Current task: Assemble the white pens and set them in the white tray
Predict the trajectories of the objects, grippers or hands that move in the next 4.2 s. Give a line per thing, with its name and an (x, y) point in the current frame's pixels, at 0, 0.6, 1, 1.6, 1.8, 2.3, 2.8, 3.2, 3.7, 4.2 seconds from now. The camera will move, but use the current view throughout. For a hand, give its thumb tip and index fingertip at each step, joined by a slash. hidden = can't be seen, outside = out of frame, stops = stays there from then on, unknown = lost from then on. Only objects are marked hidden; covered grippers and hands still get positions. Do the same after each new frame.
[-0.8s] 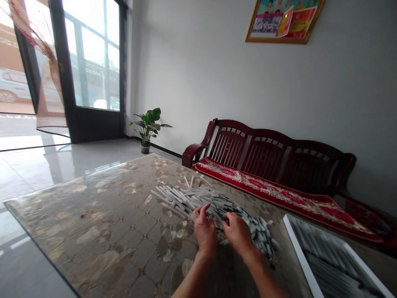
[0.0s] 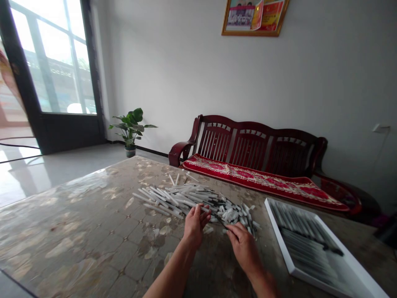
white pen barrel: (202, 209) (203, 213) (200, 211) (216, 220) (214, 218) (211, 216) (213, 216) (213, 217) stops
small pen tip: hidden hidden hidden hidden hidden (254, 230) (235, 221) (229, 221) stops
left hand: (201, 202)/(201, 206) (207, 204)/(207, 210) (206, 203)/(204, 208) (225, 221)/(222, 225) (222, 215)/(218, 221) (216, 215)/(215, 215) (216, 215)/(215, 214) (219, 215)/(217, 215) (223, 216)/(219, 216) (224, 216)/(220, 218)
right hand: (229, 229)/(223, 226) (234, 229)/(226, 226) (233, 229)/(225, 224) (229, 228)/(229, 222) (246, 218)/(241, 217) (258, 230)/(253, 227) (235, 221)/(234, 217) (230, 221)/(230, 219) (230, 222)/(230, 219) (231, 221)/(229, 225)

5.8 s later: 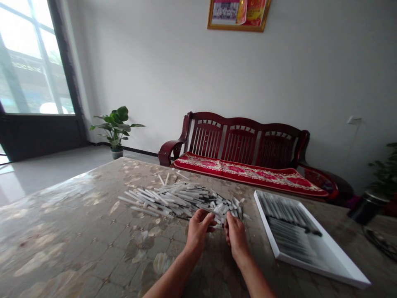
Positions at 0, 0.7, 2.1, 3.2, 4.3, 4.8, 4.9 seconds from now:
white pen barrel: (210, 214) (199, 208) (204, 211) (210, 211) (297, 246) hidden hidden
translucent pen cap: hidden (241, 215) (226, 214) hidden hidden hidden hidden
left hand: (215, 213)/(211, 214) (205, 207)/(205, 206) (209, 207)/(204, 211) (215, 213)/(210, 212) (201, 205)/(200, 206) (188, 201)/(189, 203) (186, 201)/(187, 202)
right hand: (230, 211)/(227, 227) (244, 218)/(238, 214) (227, 214)/(229, 213) unknown

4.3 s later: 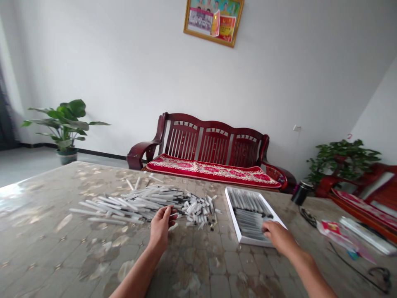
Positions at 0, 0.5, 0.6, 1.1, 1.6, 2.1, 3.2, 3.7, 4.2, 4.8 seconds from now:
white pen barrel: hidden hidden hidden (140, 212) (148, 211) (165, 210) (168, 209) (167, 210) (181, 218) (171, 213)
black ink refill: hidden hidden hidden hidden (167, 206) (204, 205) (194, 213) (188, 221) hidden hidden
left hand: (174, 206)/(173, 207) (160, 203)/(161, 206) (158, 204)/(159, 205) (143, 211)/(144, 207) (152, 208)/(153, 206) (169, 203)/(169, 209) (168, 203)/(167, 208) (172, 201)/(170, 209) (191, 213)/(189, 217) (179, 208)/(175, 209)
right hand: (268, 233)/(265, 233) (232, 223)/(227, 223) (212, 223)/(207, 222) (170, 205)/(168, 203) (173, 206)/(172, 206) (209, 207)/(207, 208) (204, 224)/(200, 226) (200, 228)/(195, 232) (192, 219)/(195, 222) (213, 219)/(209, 218)

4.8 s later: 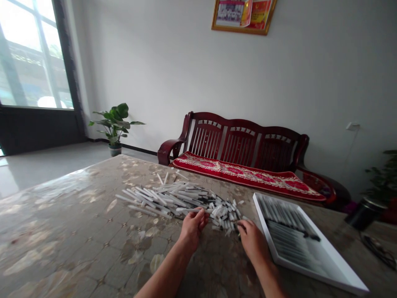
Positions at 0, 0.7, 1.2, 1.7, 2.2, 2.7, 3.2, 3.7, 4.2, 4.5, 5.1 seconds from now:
white pen barrel: (197, 213) (201, 213) (203, 216) (203, 216) (204, 217) (205, 217) (206, 218) (206, 218) (212, 218) (217, 216) (231, 224)
small pen tip: (237, 225) (232, 219) (224, 221) (223, 221) hidden hidden hidden hidden hidden hidden hidden
left hand: (205, 209)/(201, 209) (212, 212)/(208, 213) (219, 216)/(214, 217) (218, 218)/(214, 217) (219, 219)/(215, 220) (221, 221)/(216, 221) (221, 221)/(217, 222) (221, 221)/(218, 222) (223, 223)/(218, 224) (220, 219)/(219, 222) (219, 219)/(226, 236)
right hand: (240, 226)/(236, 225) (232, 220)/(231, 218) (226, 220)/(225, 219) (224, 219)/(223, 220) (227, 219)/(223, 224) (226, 219)/(223, 231) (228, 219)/(223, 231) (225, 222)/(223, 232) (225, 220)/(223, 235) (229, 222)/(222, 216) (243, 228)/(237, 227)

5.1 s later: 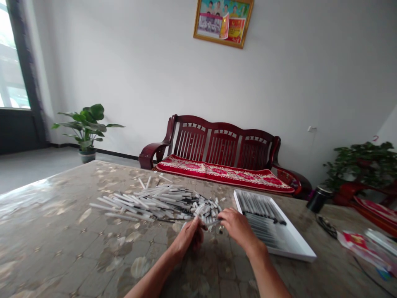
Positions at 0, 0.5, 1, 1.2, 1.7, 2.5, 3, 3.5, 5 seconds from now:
white pen barrel: (212, 219) (260, 228) hidden hidden hidden hidden hidden hidden hidden
pile of white pen barrels: (144, 204) (144, 204) (144, 204) (144, 204) (140, 205) (147, 210) (152, 212) (149, 213) (141, 210)
left hand: (200, 215)/(207, 230) (172, 204)/(178, 211) (158, 205)/(164, 206) (134, 212)/(137, 207) (131, 212)/(127, 206) (136, 210)/(136, 203) (154, 213)/(145, 207) (182, 259)/(172, 222) (134, 209)/(133, 203)
right hand: (222, 221)/(217, 222) (268, 231)/(262, 231) (207, 213)/(202, 208) (175, 202)/(175, 190) (153, 192)/(156, 190) (162, 222)/(160, 213) (183, 218)/(182, 210) (187, 216)/(187, 211) (193, 231)/(185, 223)

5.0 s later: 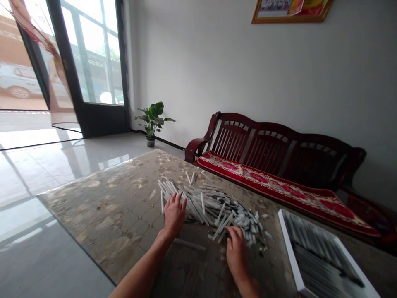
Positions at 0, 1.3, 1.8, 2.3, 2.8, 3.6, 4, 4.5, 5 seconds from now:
white pen barrel: (190, 245) (219, 236) (211, 230) (204, 222) (201, 219) (209, 223) (207, 222) (208, 222) (213, 220)
small pen tip: hidden hidden hidden hidden hidden hidden (262, 252) (262, 252) (239, 231)
left hand: (184, 200)/(183, 194) (220, 230)/(223, 236) (209, 221)/(208, 224) (204, 220)/(202, 219) (204, 217)/(200, 218) (212, 219)/(207, 221) (211, 219)/(208, 219) (213, 222)/(209, 221) (218, 220)/(216, 218)
right hand: (231, 239)/(223, 227) (222, 251)/(215, 247) (229, 229)/(223, 229) (228, 221)/(223, 225) (227, 230)/(223, 230) (222, 223)/(221, 214) (234, 222)/(236, 217) (261, 252)/(256, 252) (239, 231)/(238, 231)

